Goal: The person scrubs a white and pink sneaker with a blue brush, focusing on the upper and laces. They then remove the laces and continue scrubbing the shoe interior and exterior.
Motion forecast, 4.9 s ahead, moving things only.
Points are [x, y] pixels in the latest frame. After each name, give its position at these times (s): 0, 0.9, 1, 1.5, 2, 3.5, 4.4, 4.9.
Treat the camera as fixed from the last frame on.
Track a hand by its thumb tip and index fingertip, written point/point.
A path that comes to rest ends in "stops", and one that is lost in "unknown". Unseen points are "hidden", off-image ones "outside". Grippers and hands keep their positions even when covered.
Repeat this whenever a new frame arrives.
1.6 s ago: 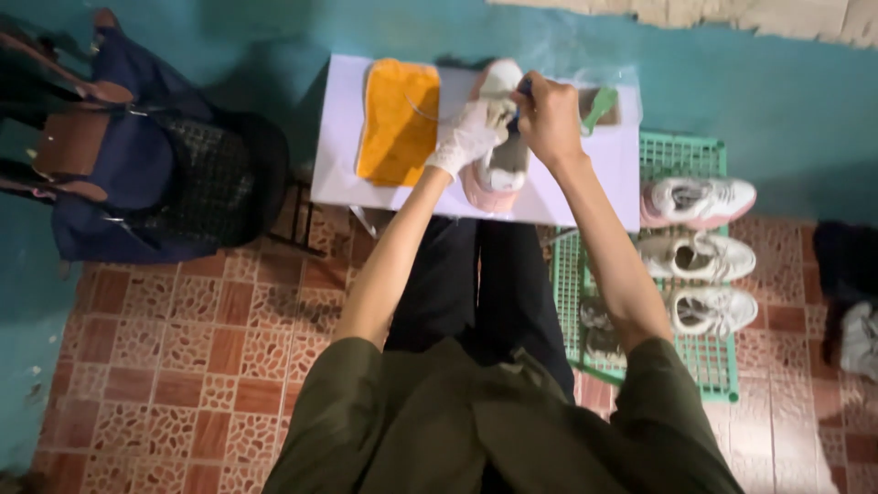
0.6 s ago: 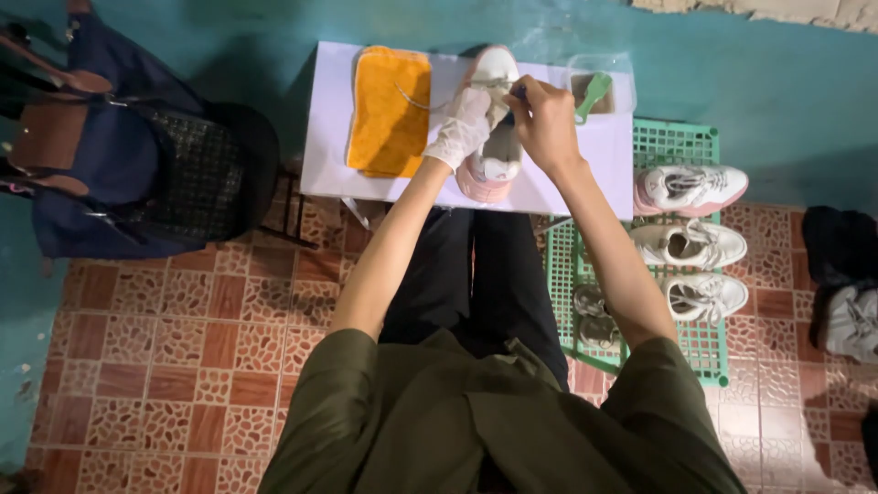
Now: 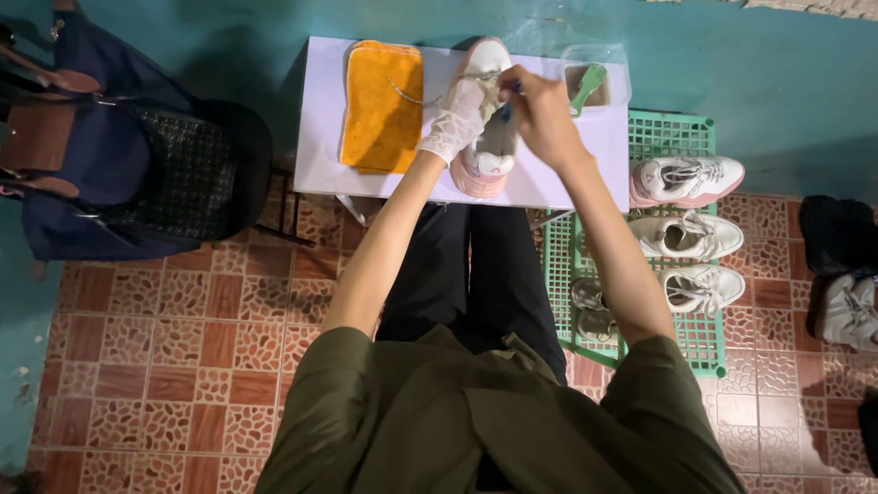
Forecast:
left hand: [487, 78]/[493, 74] [510, 97]/[490, 54] [511, 95]/[497, 53] [507, 88]/[485, 47] [510, 92]/[509, 88] [502, 88]/[508, 90] [496, 92]/[499, 94] [484, 108]/[497, 102]
right hand: [516, 91]/[500, 87] [518, 79]/[509, 73] [519, 76]/[512, 70] [519, 68]/[521, 66] [519, 78]/[519, 76] [510, 92]/[508, 94] [514, 98]/[505, 101] [504, 89]/[498, 97]

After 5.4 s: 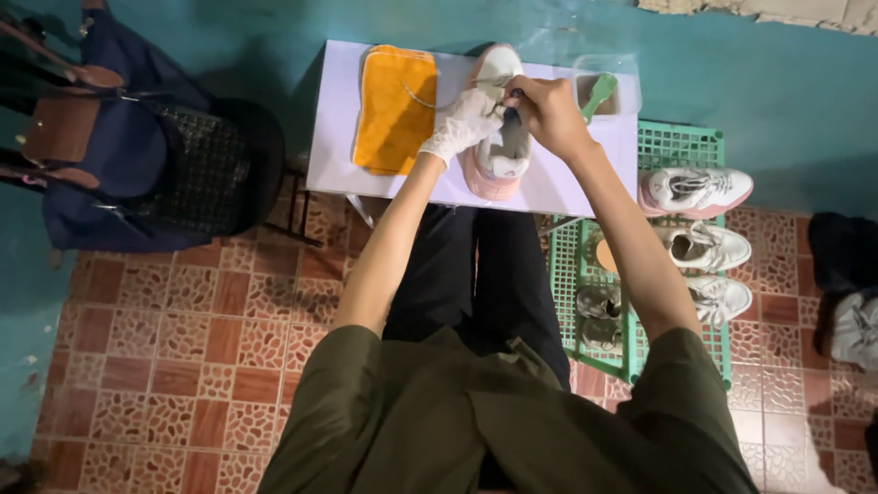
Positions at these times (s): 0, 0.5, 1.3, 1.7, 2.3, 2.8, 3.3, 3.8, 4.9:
blue toothbrush: [513, 102] [519, 96] [528, 97] [525, 99] [531, 98] [531, 103] [526, 103] [522, 107] [522, 109]
left hand: [500, 106]/[504, 111] [500, 112]/[516, 101] [498, 114]/[519, 91] [499, 115]/[520, 92] [503, 111]/[520, 96] [503, 104]/[515, 94] [506, 100]/[518, 89] [498, 99]/[515, 89] [505, 107]/[510, 87]
right hand: [507, 91]/[507, 98] [506, 86]/[511, 91] [534, 80]/[533, 88] [524, 83]/[525, 89] [538, 85]/[535, 93] [537, 86]/[533, 94] [534, 87]/[531, 97] [527, 88]/[523, 99] [521, 96]/[517, 107]

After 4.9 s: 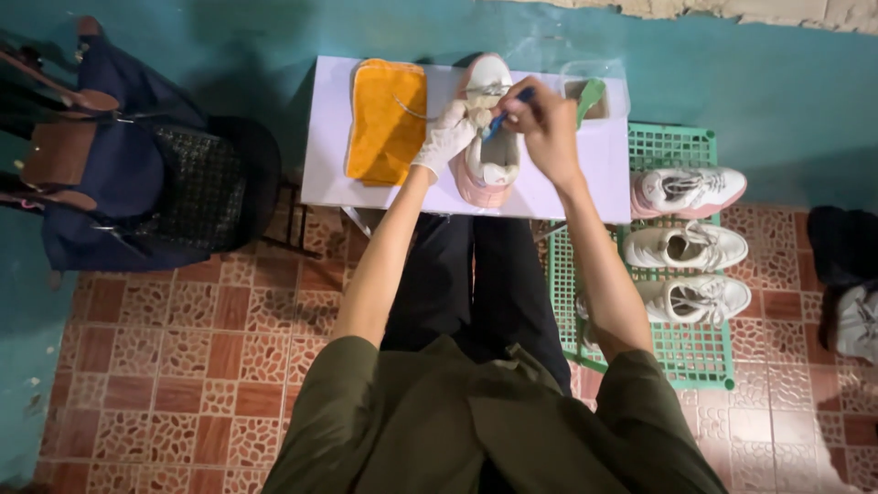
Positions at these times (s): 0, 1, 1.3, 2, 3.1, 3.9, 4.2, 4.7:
blue toothbrush: [506, 113] [505, 122] [503, 119] [515, 108] [509, 103] [518, 96] [513, 87] [514, 100]
left hand: [494, 111]/[499, 91] [493, 110]/[501, 99] [494, 108]/[502, 99] [493, 118]/[489, 107] [490, 116]/[491, 105] [499, 118]/[512, 95] stops
right hand: [505, 100]/[502, 110] [504, 109]/[499, 118] [503, 101]/[502, 109] [517, 90]/[514, 95] [515, 84]/[513, 89] [530, 71]/[527, 78] [517, 69]/[517, 76] [516, 81]/[517, 89]

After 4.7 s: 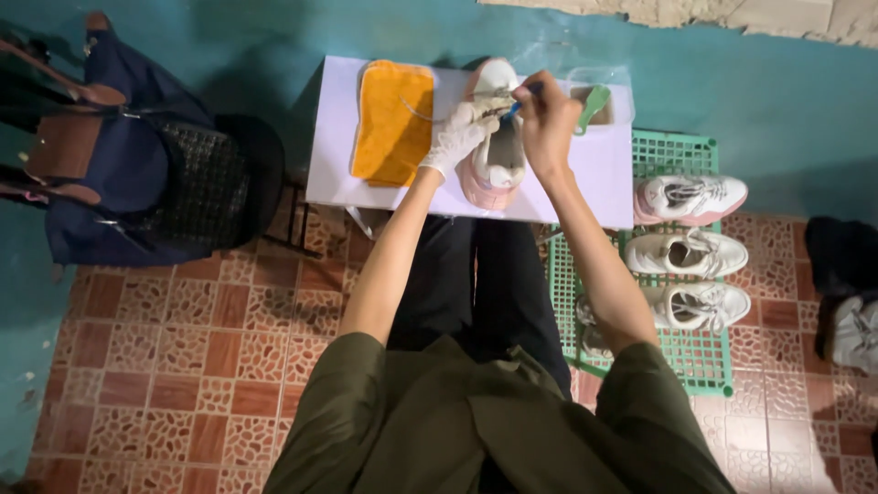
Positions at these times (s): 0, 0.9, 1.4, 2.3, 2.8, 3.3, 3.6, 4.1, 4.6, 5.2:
right hand: [521, 86]/[522, 94] [522, 86]/[523, 91] [524, 95]/[520, 93] [511, 100]/[514, 106] [518, 93]/[517, 100] [508, 87]/[515, 95] [515, 88]/[517, 96] [516, 84]/[518, 91] [528, 76]/[528, 84] [520, 82]/[526, 89]

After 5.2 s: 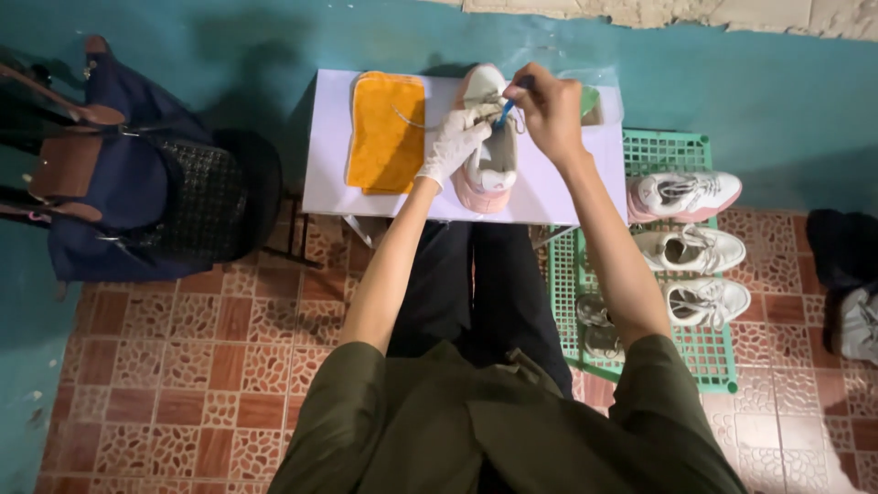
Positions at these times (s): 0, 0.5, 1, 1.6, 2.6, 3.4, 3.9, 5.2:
blue toothbrush: [510, 103] [525, 101] [514, 116] [516, 116] [525, 111] [513, 118] [528, 120] [543, 124]
right hand: [509, 88]/[514, 94] [528, 76]/[537, 86] [503, 92]/[522, 97] [521, 100]/[526, 101] [530, 96]/[525, 97] [512, 108]/[520, 108] [530, 103]/[536, 105] [549, 106]/[551, 110]

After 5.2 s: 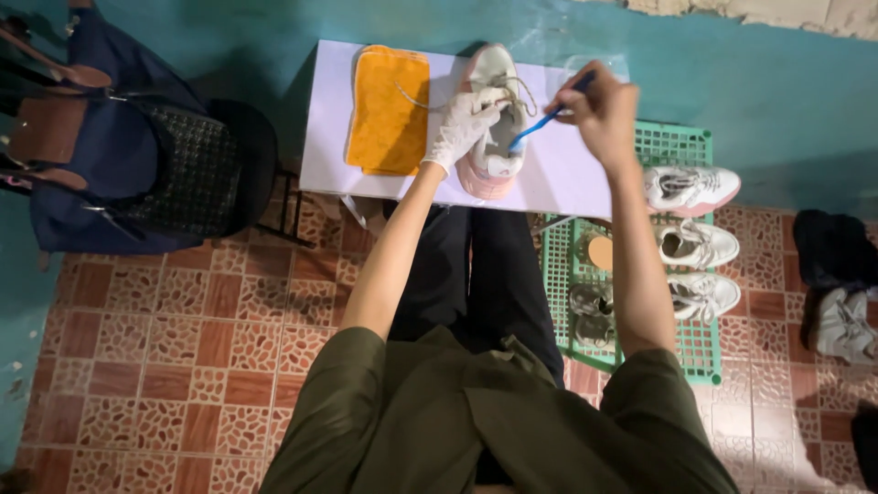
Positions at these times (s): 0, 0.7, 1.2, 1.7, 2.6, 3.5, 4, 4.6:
white and pink sneaker: [491, 123] [490, 127] [491, 128] [490, 128] [494, 128] [491, 124] [479, 97] [462, 104]
blue toothbrush: [554, 113] [557, 119] [531, 130] [528, 122] [501, 124] [518, 161] [515, 171] [515, 143]
left hand: [501, 109]/[511, 97] [496, 113]/[512, 96] [499, 111]/[513, 96] [501, 112]/[513, 94] [504, 107]/[510, 96] [521, 68]/[480, 61] [483, 49]/[451, 31] [423, 120]/[405, 85]
right hand: [562, 94]/[564, 98] [556, 98]/[563, 102] [529, 108]/[539, 116] [515, 98]/[522, 110] [506, 88]/[521, 115] [520, 179]/[518, 168] [533, 194]/[525, 189] [530, 176]/[523, 148]

